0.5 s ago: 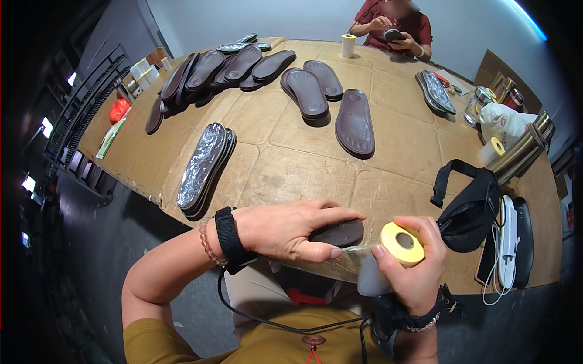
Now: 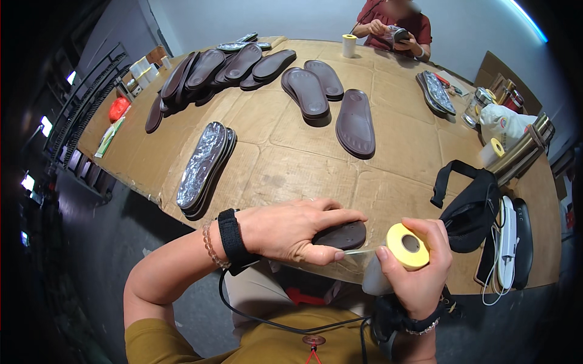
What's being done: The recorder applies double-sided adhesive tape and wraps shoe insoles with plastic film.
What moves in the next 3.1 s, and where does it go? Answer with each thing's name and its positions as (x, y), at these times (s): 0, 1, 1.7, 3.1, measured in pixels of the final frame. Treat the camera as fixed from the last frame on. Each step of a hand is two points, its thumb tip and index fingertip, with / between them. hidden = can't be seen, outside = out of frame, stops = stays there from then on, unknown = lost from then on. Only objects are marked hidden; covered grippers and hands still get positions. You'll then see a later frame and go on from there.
dark brown shoe insole: (335, 236) (335, 242) (307, 255) (284, 251)
plastic film roll with yellow end: (397, 257) (387, 253) (369, 268) (340, 273)
left hand: (335, 263)/(361, 214) (335, 275)/(367, 217) (312, 294)/(346, 230) (305, 259)/(322, 240)
right hand: (377, 251)/(407, 227) (367, 246)/(387, 225) (338, 267)/(364, 231) (342, 264)/(332, 225)

